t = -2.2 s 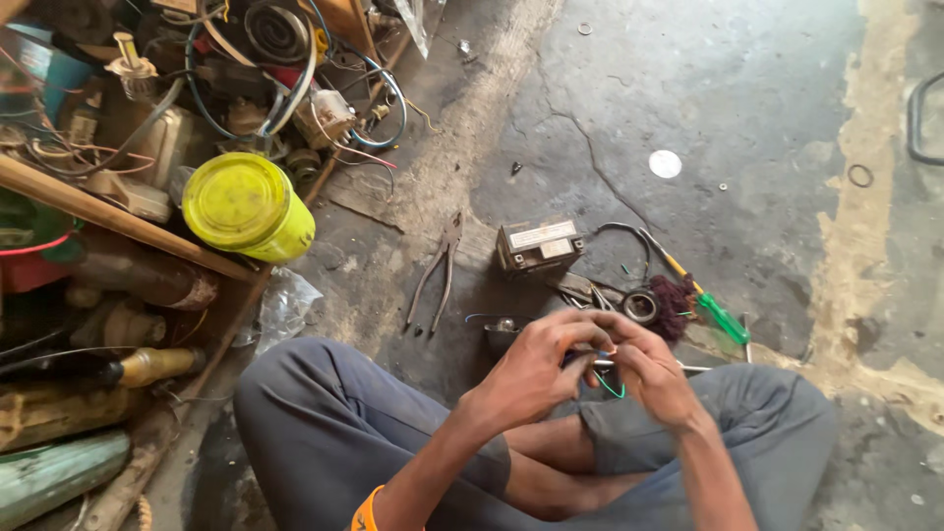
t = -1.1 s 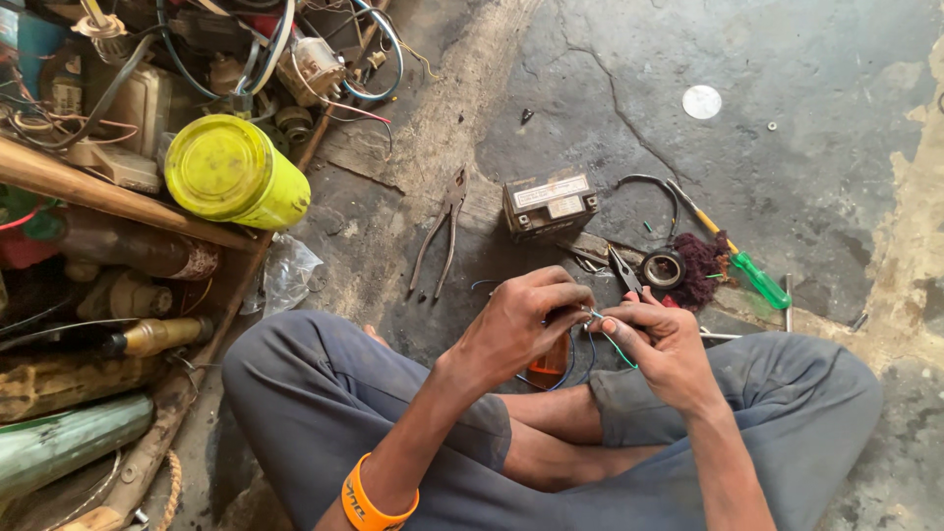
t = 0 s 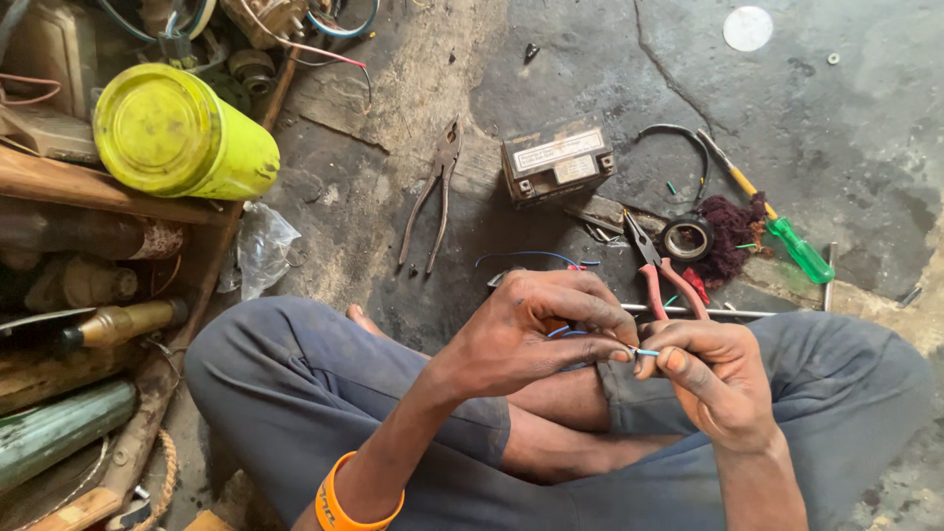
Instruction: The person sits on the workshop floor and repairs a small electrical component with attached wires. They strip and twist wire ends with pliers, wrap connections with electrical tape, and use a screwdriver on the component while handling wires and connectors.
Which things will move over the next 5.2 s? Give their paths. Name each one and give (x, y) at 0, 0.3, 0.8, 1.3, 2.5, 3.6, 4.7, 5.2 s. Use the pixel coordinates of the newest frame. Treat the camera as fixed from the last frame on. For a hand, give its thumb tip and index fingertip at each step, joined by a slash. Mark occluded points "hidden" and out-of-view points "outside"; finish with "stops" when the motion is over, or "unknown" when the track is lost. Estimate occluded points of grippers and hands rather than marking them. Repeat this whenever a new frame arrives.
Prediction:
black electrical tape roll: (686, 239) (686, 239) (686, 239) (695, 231) (612, 452) (580, 471) (581, 521) (528, 425)
blue and green indicator lamp wires: (631, 350) (609, 302) (595, 283) (596, 272) stops
left hand: (616, 360)/(626, 343) (599, 310)/(610, 292) (558, 297)/(555, 293) (508, 265)/(478, 223) (625, 408)/(594, 372) (579, 458)/(569, 476) outside/(596, 497) (544, 464)/(527, 421)
right hand: (669, 359)/(645, 361) (630, 316)/(622, 313) (702, 226)/(713, 206) (702, 213)/(726, 190) (639, 417)/(645, 398) (602, 470)/(627, 477) (717, 514)/outside (838, 270)/(814, 243)

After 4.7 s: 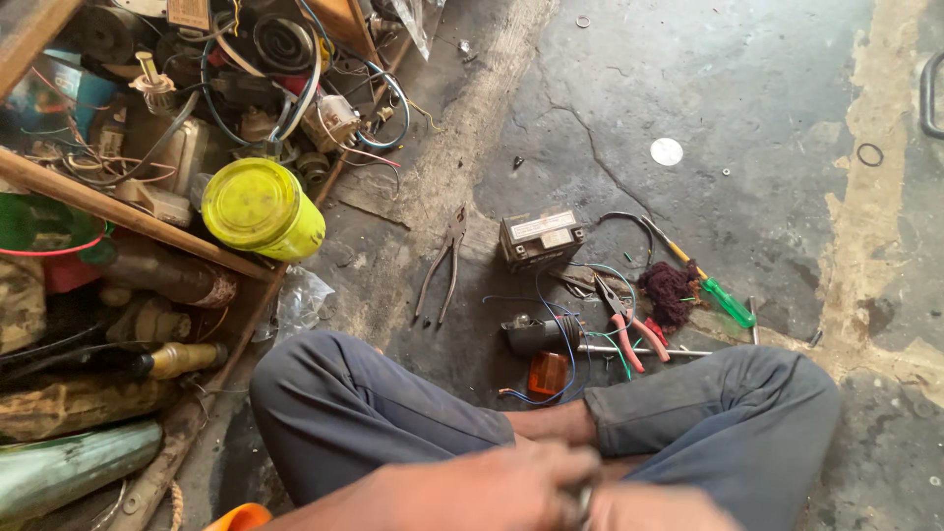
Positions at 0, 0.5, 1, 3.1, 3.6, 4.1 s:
black electrical tape roll: (578, 499) (534, 422) (559, 395) (489, 292) stops
left hand: outside/(589, 507) (545, 466)/(527, 443) (578, 429)/(584, 415) unknown
right hand: (685, 504)/outside (753, 318)/(735, 300) (795, 349)/(819, 356) (763, 459)/(816, 442) (890, 402)/outside (822, 476)/(791, 475)

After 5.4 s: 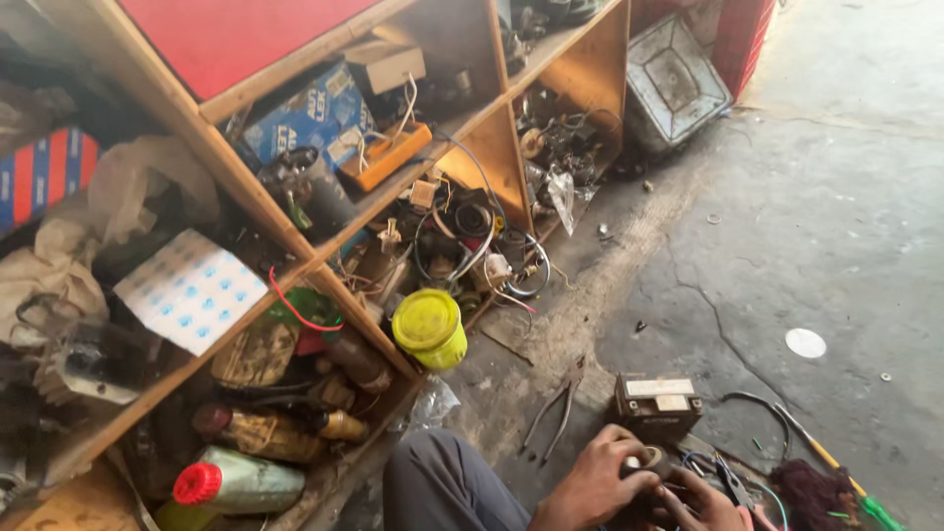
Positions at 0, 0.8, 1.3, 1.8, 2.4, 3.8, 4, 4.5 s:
black electrical tape roll: (643, 465) (659, 485) (664, 468) (638, 428) (624, 421) (668, 451) (664, 439) (653, 450)
left hand: (656, 478)/(648, 455) (653, 508)/(654, 484) (652, 466)/(659, 470) (653, 449)/(653, 446) (644, 442)/(640, 425) (688, 493)/(678, 464) (688, 483)/(683, 453) (661, 458)/(658, 473)
right hand: (644, 472)/(644, 445) (674, 490)/(669, 494) (681, 480)/(669, 485) (685, 500)/(676, 503) (687, 506)/(680, 512) (671, 496)/(660, 481) (664, 492)/(659, 511) (644, 496)/(648, 528)

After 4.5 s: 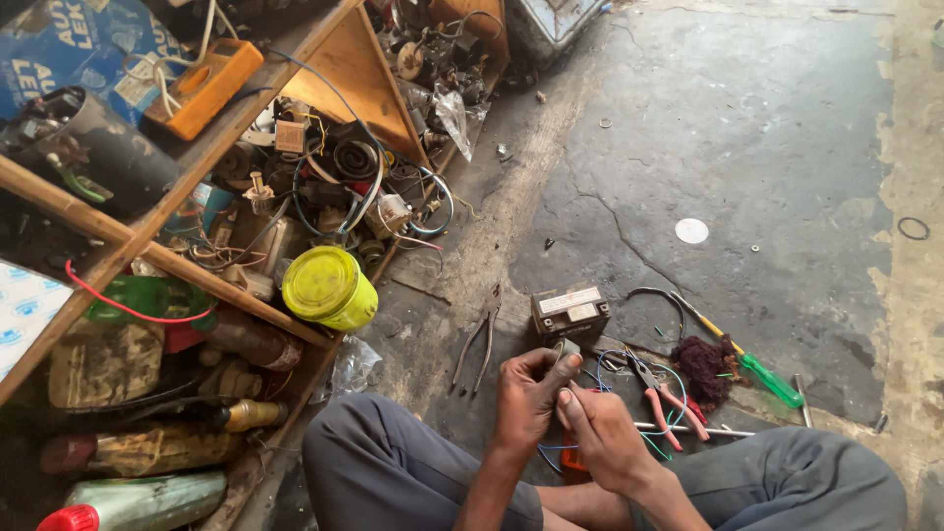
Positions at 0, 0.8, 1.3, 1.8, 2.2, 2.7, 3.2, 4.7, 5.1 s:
black electrical tape roll: (566, 355) (520, 375) (495, 385) stops
blue and green indicator lamp wires: (605, 392) (605, 392) (605, 392) (592, 409) (593, 408) (593, 407) (613, 395) (573, 411) (570, 415)
strip of black tape: hidden (631, 397) (624, 401) (631, 401) (631, 398) (624, 400) (729, 367) (639, 401) (639, 403)
left hand: (575, 360)/(574, 374) (535, 381)/(518, 368) (608, 407)/(616, 414) (603, 411)/(608, 410) (611, 422)/(614, 423) (612, 428)/(610, 436) (594, 391)/(589, 388) (611, 426)/(618, 420) (620, 435)/(623, 423)
right hand: (564, 398)/(571, 425) (619, 426)/(596, 387) (639, 447)/(593, 383) (640, 429)/(607, 385) (637, 416)/(610, 381) (614, 417)/(608, 372) (718, 372)/(721, 341) (628, 431)/(620, 378) (629, 432)/(621, 378)

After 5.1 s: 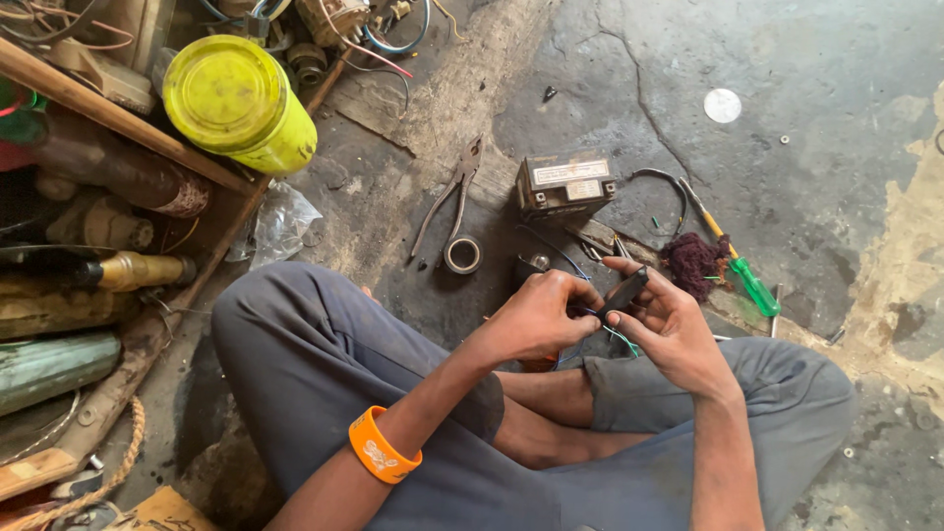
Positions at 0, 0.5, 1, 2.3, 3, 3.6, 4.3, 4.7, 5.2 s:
strip of black tape: (624, 292) (617, 295) (616, 291) hidden (581, 319) (593, 326) (609, 302) (597, 304) (597, 328)
left hand: (595, 321)/(597, 309) (595, 321)/(590, 305) (603, 324)/(596, 303) (574, 311)/(573, 303) (579, 301)/(576, 296) (586, 324)/(591, 309) (588, 323)/(584, 311) (593, 321)/(585, 313) (597, 326)/(591, 317)
right hand: (607, 320)/(608, 262) (610, 302)/(599, 267) (615, 295)/(614, 256) (634, 318)/(622, 314) (587, 323)/(575, 319) (613, 325)/(597, 322) (627, 333)/(626, 319) (602, 340)/(594, 334) (608, 341)/(601, 335)

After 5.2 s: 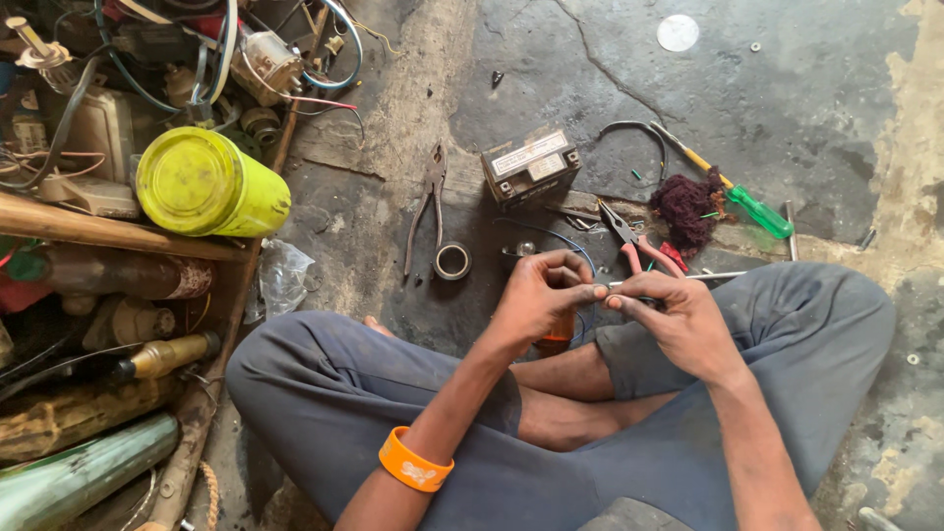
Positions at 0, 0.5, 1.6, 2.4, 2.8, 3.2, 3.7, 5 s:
blue and green indicator lamp wires: (605, 289) (611, 288) (596, 285) (614, 283) (614, 290) (610, 290) (625, 290) (599, 277)
strip of black tape: (602, 294) (608, 293) (594, 294) (614, 287) (614, 276) (608, 290) hidden hidden
left hand: (601, 292)/(594, 284) (604, 301)/(605, 289) (586, 293)/(589, 283) (598, 291)/(600, 284) (600, 290)/(600, 280) (599, 284)/(596, 284) (608, 291)/(618, 268) (591, 287)/(591, 280)
right hand: (617, 304)/(608, 299) (620, 298)/(611, 296) (602, 296)/(600, 295) (649, 272)/(634, 284) (626, 290)/(621, 293) (623, 293)/(616, 294) (638, 279)/(630, 286) (618, 279)/(616, 267)

